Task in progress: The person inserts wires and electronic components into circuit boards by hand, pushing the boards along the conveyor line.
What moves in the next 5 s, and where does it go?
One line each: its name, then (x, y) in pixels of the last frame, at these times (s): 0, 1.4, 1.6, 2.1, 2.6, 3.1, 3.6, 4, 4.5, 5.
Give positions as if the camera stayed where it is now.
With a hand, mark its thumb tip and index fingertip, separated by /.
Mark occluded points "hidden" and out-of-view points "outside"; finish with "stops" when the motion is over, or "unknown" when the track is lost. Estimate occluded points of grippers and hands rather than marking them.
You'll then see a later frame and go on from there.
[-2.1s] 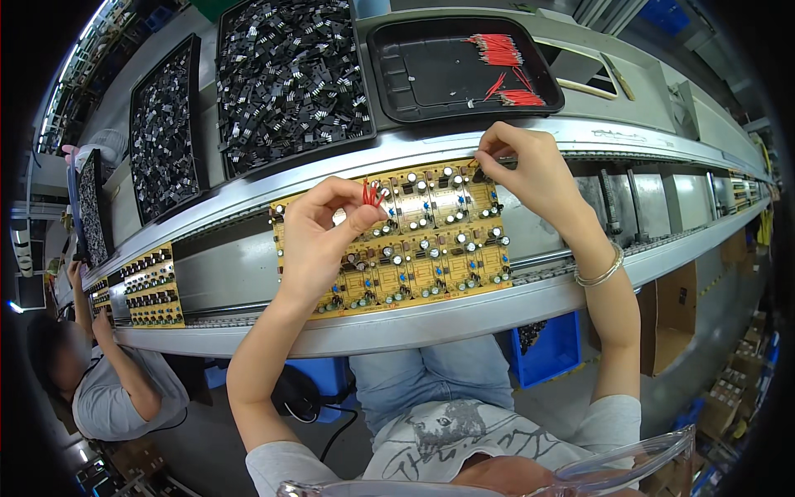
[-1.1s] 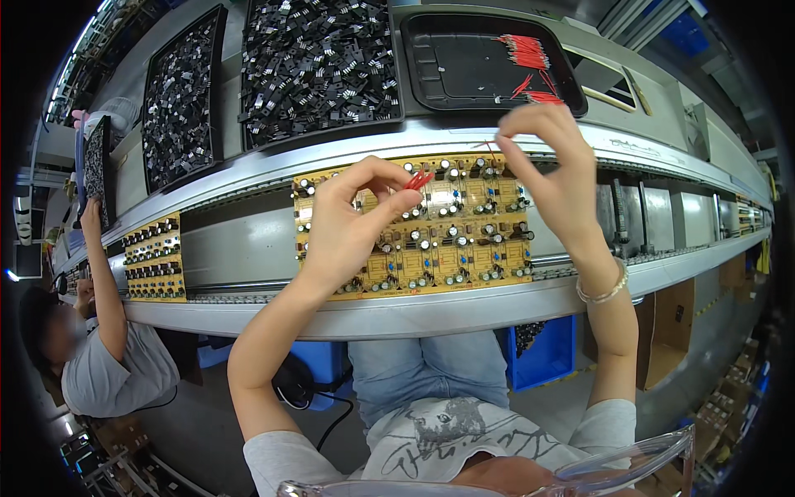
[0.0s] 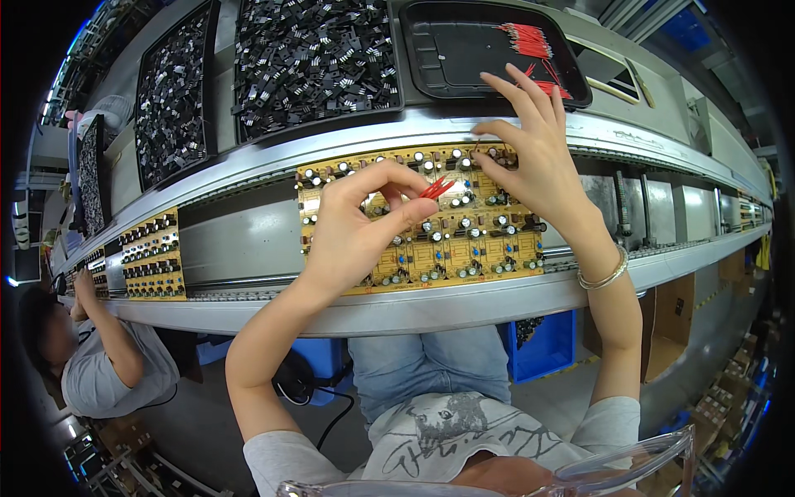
bunch of red wires: (436, 189) (411, 166) (417, 167) (432, 182) (376, 140) (375, 136) (375, 137) (422, 162) (346, 104) (358, 110)
red wire: hidden hidden hidden hidden (453, 136) (435, 144) (438, 144) stops
red wire: hidden hidden hidden hidden hidden hidden hidden hidden (416, 119) (413, 142)
left hand: (432, 210)/(426, 195) (415, 191)/(406, 174) (419, 192)/(412, 178) (431, 199)/(428, 187) (390, 165)/(381, 152) (386, 166)/(378, 149) (387, 168)/(379, 151) (420, 189)/(414, 178) (356, 126)/(353, 119) (358, 128)/(356, 122)
right hand: (484, 149)/(488, 137) (467, 146)/(475, 140) (468, 148)/(467, 137) (451, 194)/(454, 181) (470, 127)/(478, 122) (451, 131)/(460, 128) (450, 133)/(458, 127) (437, 168)/(436, 141) (454, 94)/(457, 87) (431, 130)/(435, 125)

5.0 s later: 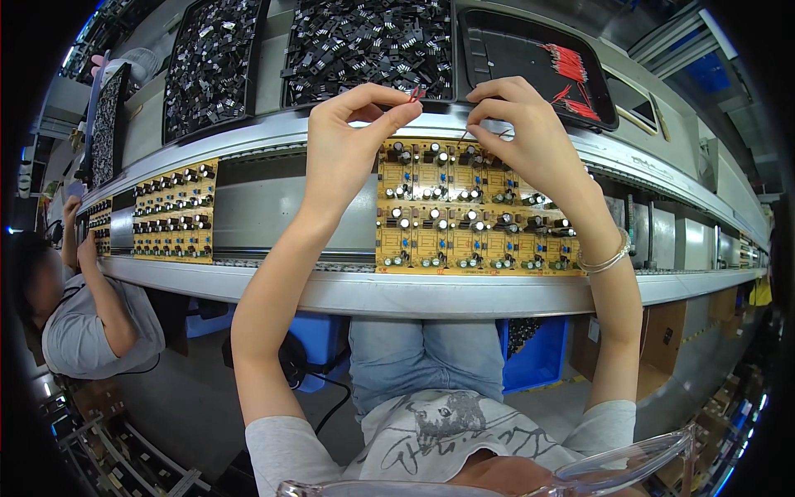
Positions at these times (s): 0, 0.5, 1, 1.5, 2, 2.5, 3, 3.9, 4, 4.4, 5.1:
bunch of red wires: (416, 94) (417, 95) (450, 127) (419, 93) (402, 89) (402, 91) (408, 112) (409, 123) (405, 123) (408, 110) (430, 160)
red wire: (466, 133) (466, 135) (475, 139) (488, 145) stops
left hand: (414, 111)/(411, 106) (415, 113)/(413, 107) (442, 147)/(441, 138) (414, 111)/(414, 106) (406, 103)/(406, 99) (406, 105)/(405, 104) (410, 128)/(405, 123) (408, 136)/(403, 129) (403, 136)/(401, 128) (419, 128)/(420, 123) (441, 181)/(450, 164)
right hand: (477, 127)/(481, 123) (478, 128)/(480, 123) (468, 137)/(469, 118) (460, 116)/(466, 107) (441, 127)/(450, 121) (451, 130)/(455, 128) (448, 128)/(452, 121) (481, 169)/(479, 136) (479, 176)/(478, 145) (474, 173)/(480, 146) (466, 190)/(466, 178)

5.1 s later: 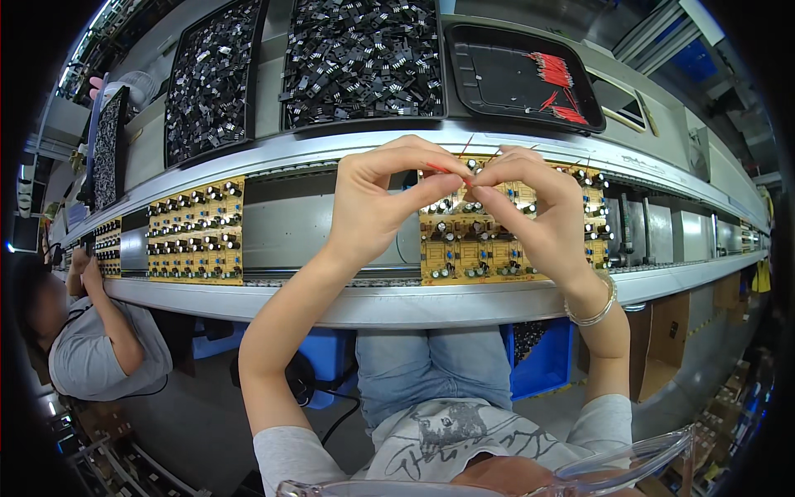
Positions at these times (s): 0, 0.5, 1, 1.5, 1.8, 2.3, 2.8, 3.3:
bunch of red wires: (447, 171) (450, 198) (452, 197) (415, 132) (419, 134) (431, 146) (436, 147) (449, 152)
yellow circuit board: (515, 221) (515, 221) (515, 221) (515, 221) (520, 217) (527, 211) (531, 212) (536, 213)
left hand: (457, 189)/(464, 174) (463, 214)/(471, 208) (456, 217)/(458, 197) (422, 148)/(424, 140) (424, 149)/(421, 141) (431, 156)/(426, 150) (432, 158)/(429, 150) (445, 160)/(440, 155)
right hand: (478, 196)/(478, 186) (478, 226)/(456, 226) (465, 220)/(450, 213) (445, 245)/(443, 237) (424, 320)/(423, 314) (426, 334)/(427, 321) stops

